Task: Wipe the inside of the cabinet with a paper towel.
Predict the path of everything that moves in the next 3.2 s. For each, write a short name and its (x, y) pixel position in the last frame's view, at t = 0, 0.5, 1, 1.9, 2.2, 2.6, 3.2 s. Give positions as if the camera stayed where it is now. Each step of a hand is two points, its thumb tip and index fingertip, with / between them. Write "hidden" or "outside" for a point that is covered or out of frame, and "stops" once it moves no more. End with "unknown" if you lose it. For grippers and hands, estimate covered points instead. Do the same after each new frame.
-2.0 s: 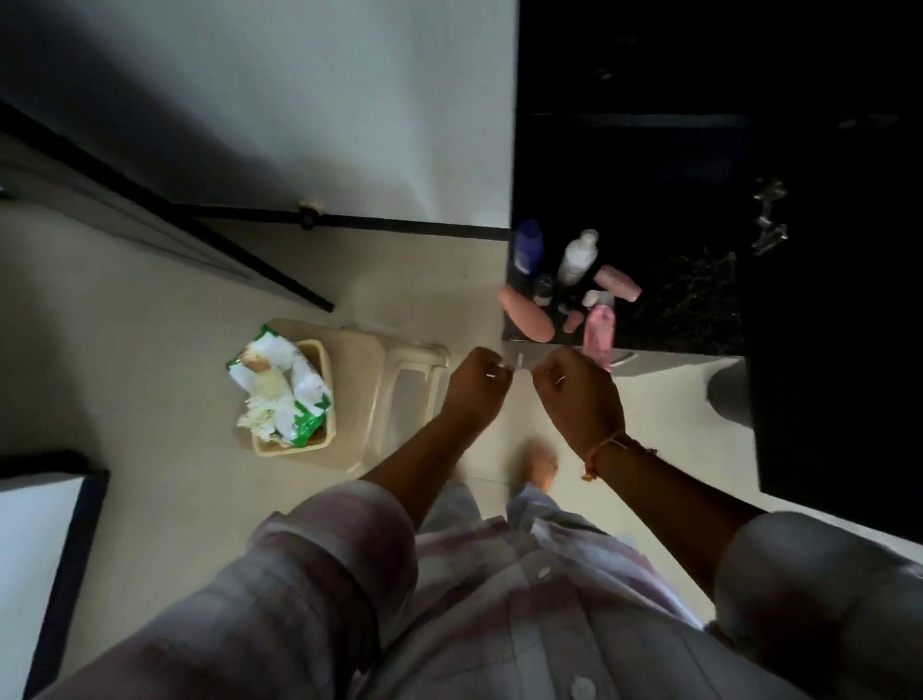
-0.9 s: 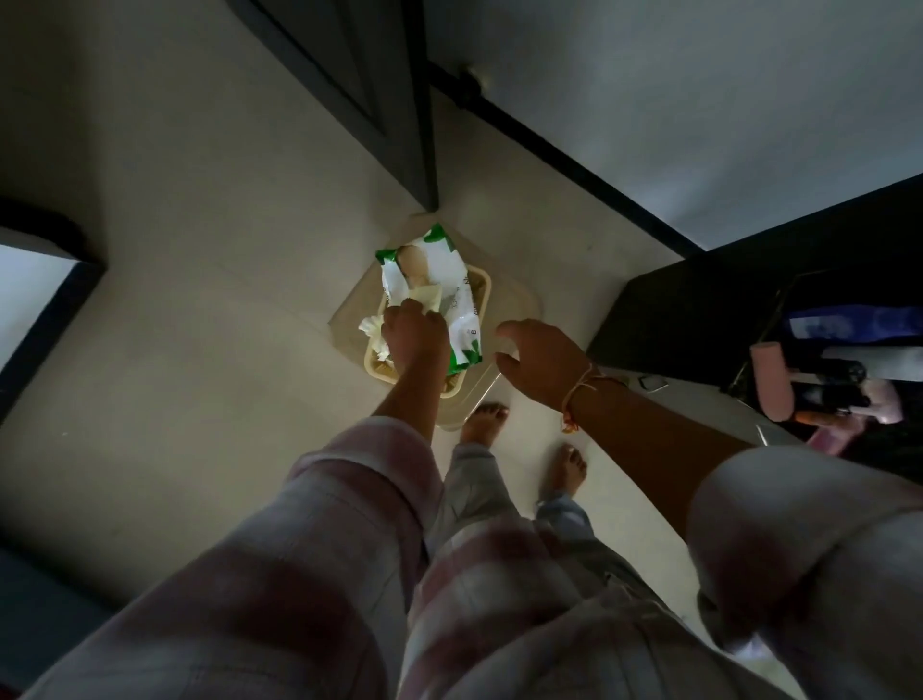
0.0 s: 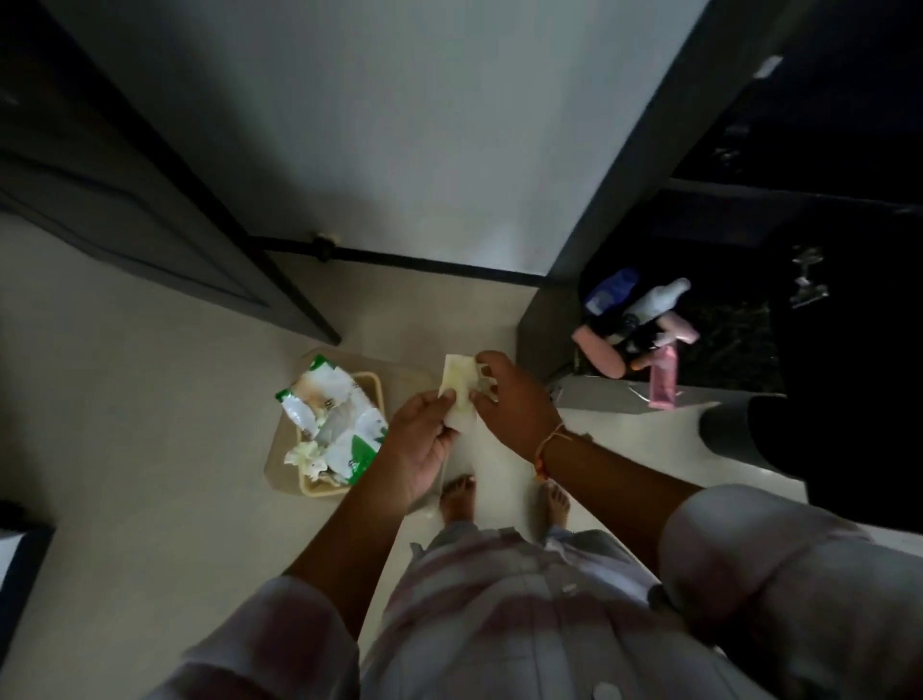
pale yellow paper towel: (460, 387) (680, 448) (763, 415) (768, 369) (734, 367) (749, 354) (714, 350)
left hand: (451, 395)/(456, 394) (660, 452)/(679, 453) (725, 442)/(717, 400) (688, 413)/(688, 379) (689, 415)/(684, 389) (684, 419)/(682, 393) (683, 419)/(679, 401)
right hand: (471, 394)/(472, 361) (673, 449)/(664, 425) (771, 419)/(757, 412) (762, 383)/(748, 372) (744, 386)/(731, 374) (755, 372)/(737, 364) (729, 370)/(709, 359)

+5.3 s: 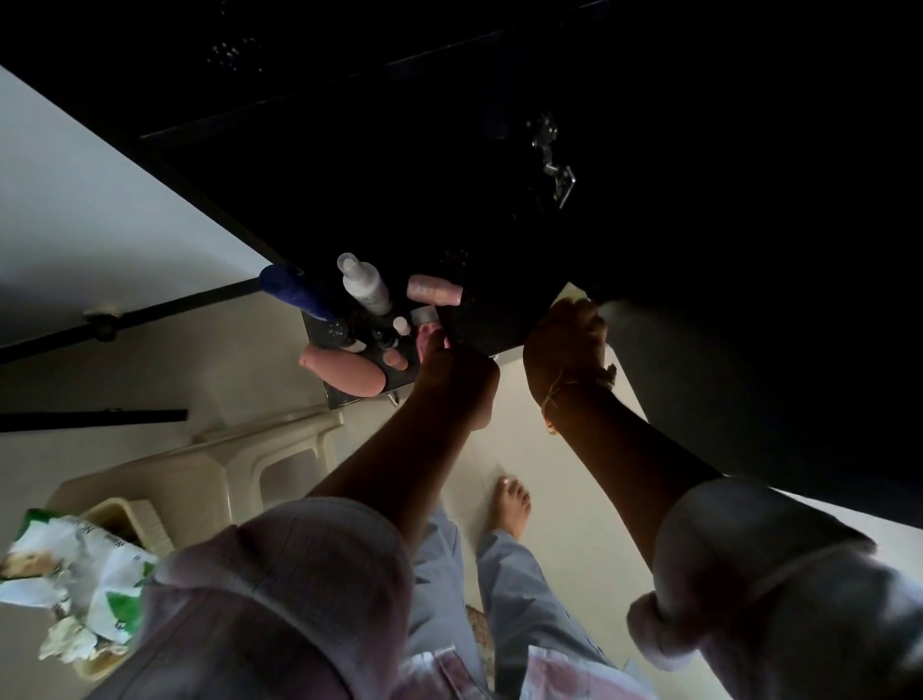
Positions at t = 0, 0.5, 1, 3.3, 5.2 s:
pale yellow paper towel: hidden (520, 220) (464, 263) (473, 305) (169, 591)

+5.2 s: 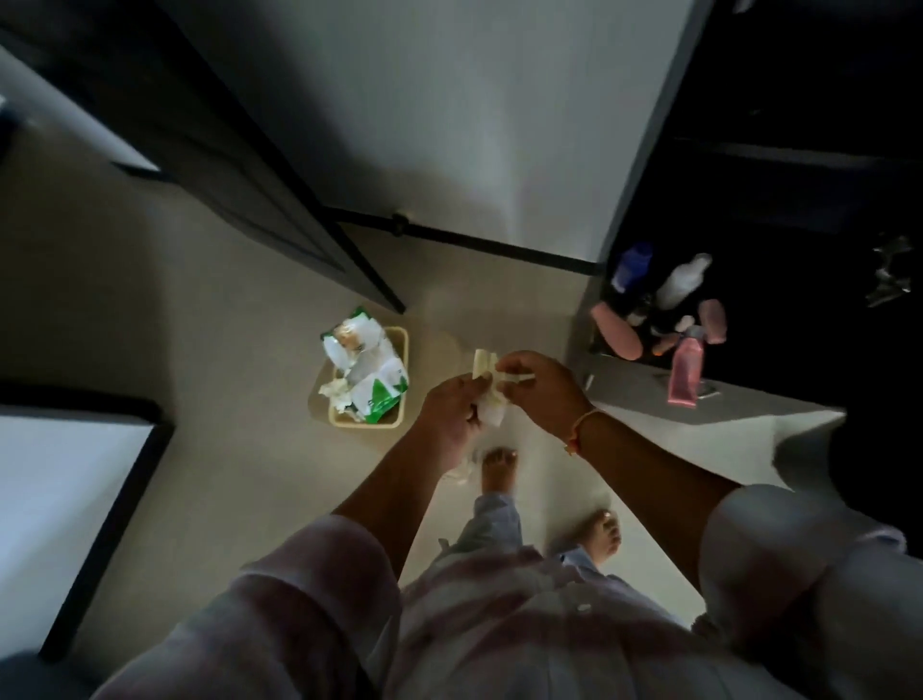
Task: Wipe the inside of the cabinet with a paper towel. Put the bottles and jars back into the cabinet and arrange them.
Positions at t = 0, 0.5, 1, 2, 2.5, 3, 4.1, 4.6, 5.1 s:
pale yellow paper towel: (490, 385) (354, 371) (365, 368) stops
clear pink tube with grey cap: (687, 369) (687, 369) (687, 369) (687, 369) (687, 369) (698, 369) (827, 377) (833, 374) (841, 371)
small pale pink bottle: (712, 320) (712, 320) (712, 320) (712, 320) (712, 320) (712, 320) (731, 316) (770, 324) (812, 333)
left hand: (494, 381)/(500, 383) (351, 377)/(354, 376) (356, 371)/(355, 370) (539, 332)/(535, 331) (669, 377)/(668, 391) (698, 398)/(698, 400) (746, 330)/(742, 314) unknown
right hand: (506, 392)/(502, 372) (394, 381)/(391, 361) (387, 374)/(386, 352) (563, 357)/(569, 343) (707, 386)/(724, 392) (695, 392)/(688, 397) (802, 412)/(812, 405) unknown

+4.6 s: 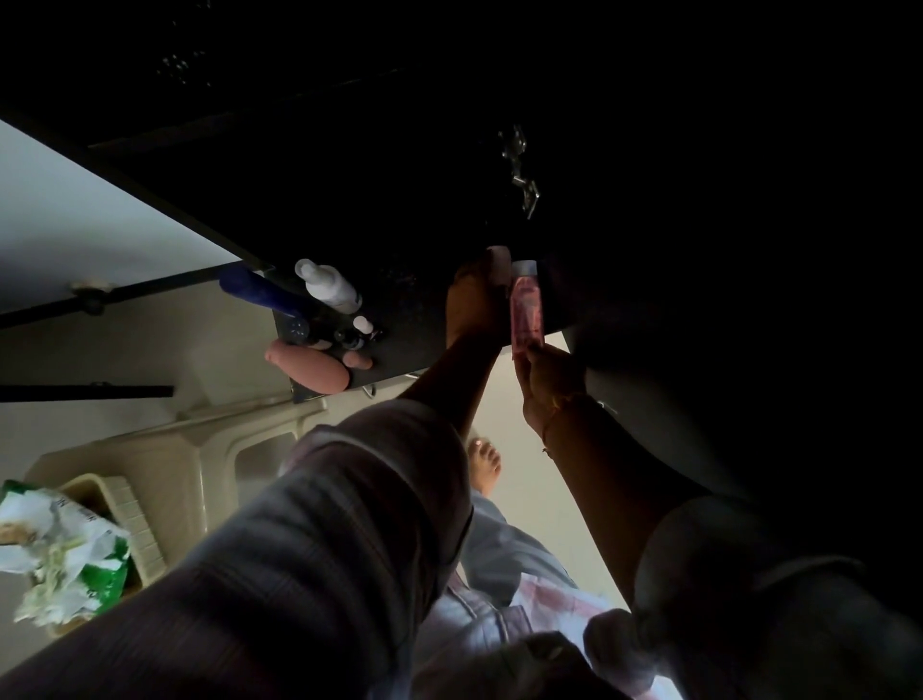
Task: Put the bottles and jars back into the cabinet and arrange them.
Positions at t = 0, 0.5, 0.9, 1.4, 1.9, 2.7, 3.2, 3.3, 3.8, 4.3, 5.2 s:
small pale pink bottle: (457, 277) (495, 269) stops
white bottle: (329, 286) (329, 286) (329, 286) (329, 286) (329, 286) (329, 286) (329, 286) (329, 286) (339, 287) (343, 292) (464, 237)
small pink and orange tube: (358, 359) (358, 359) (358, 359) (357, 356) (420, 324) (480, 279) (477, 288) stops
small dark bottle with white cap: (363, 325) (363, 325) (363, 325) (365, 329) (490, 315) (513, 303) stops
small black glass bottle: (348, 339) (348, 339) (348, 339) (348, 339) (348, 339) (348, 339) (348, 339) (348, 339) (348, 332) (369, 332) (486, 317)

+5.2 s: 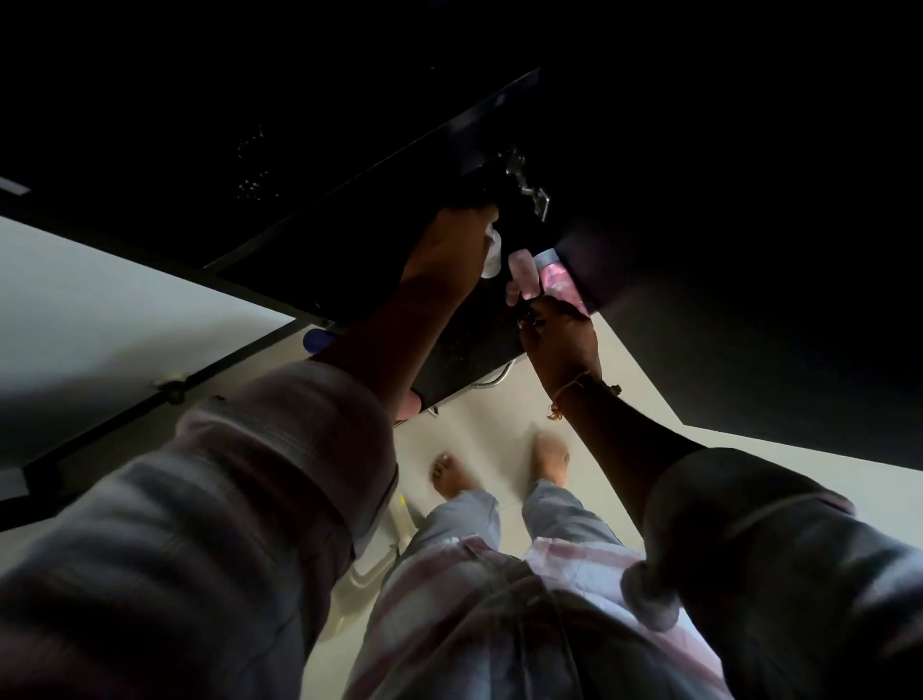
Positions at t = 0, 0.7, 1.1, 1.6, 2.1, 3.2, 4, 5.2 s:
peach oval bottle: (410, 406) (410, 406) (410, 406) (410, 406) (410, 406) (410, 406) hidden (388, 403)
blue bottle: (319, 342) (319, 342) (319, 342) (327, 351) (343, 359) (482, 287) stops
small glass jar with black lid: (379, 372) (379, 372) (379, 372) (380, 371) (381, 371) (517, 337) stops
left hand: (486, 229)/(488, 211) (452, 253)/(444, 230) (315, 345)/(310, 321) (324, 367)/(318, 326) (323, 350)/(327, 329) (480, 285)/(476, 255) (491, 285)/(482, 244) (374, 411)/(360, 383)
right hand: (528, 319)/(529, 308) (517, 331)/(532, 326) (403, 424)/(407, 390) (370, 428)/(379, 390) (366, 385)/(369, 350) (508, 342)/(522, 320) (504, 340)/(523, 305) (409, 414)/(420, 397)

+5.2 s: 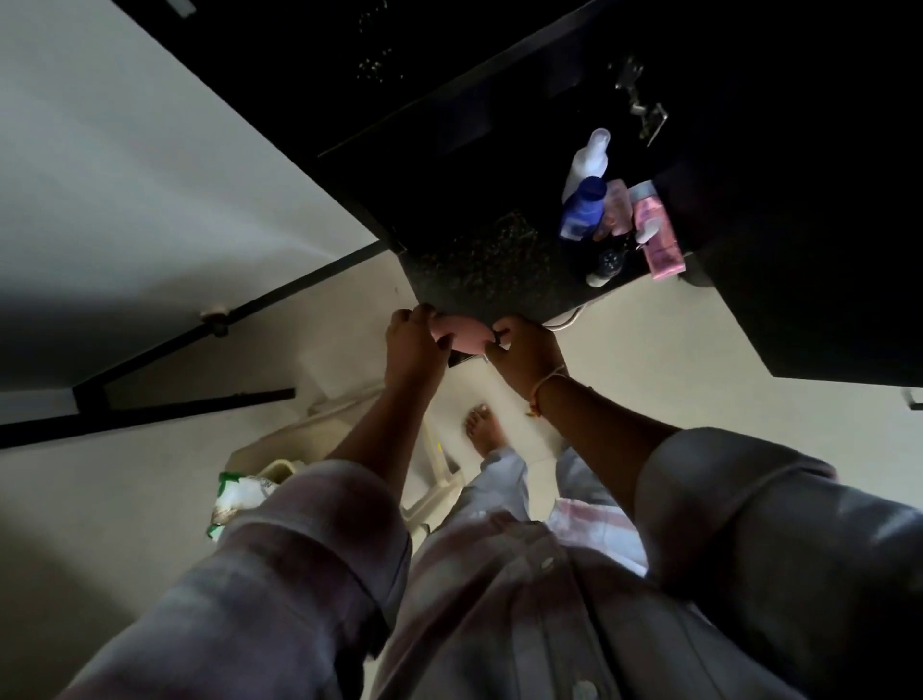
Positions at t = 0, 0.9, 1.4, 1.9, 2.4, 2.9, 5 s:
clear pink tube with grey cap: (658, 231) (658, 231) (658, 231) (658, 231) (658, 231) (651, 224) (630, 197)
peach oval bottle: (463, 335) (552, 294) (545, 265) (614, 303) (634, 304) (622, 305) hidden
left hand: (450, 341)/(436, 312) (567, 276)/(550, 254) (570, 263)/(548, 243) (630, 324)/(615, 320) (641, 325)/(635, 326) (631, 326)/(626, 328) unknown
right hand: (487, 346)/(495, 331) (573, 332)/(572, 319) (608, 312)/(609, 307) (649, 305)/(643, 295) (668, 293)/(665, 290) (672, 277)/(667, 264) unknown

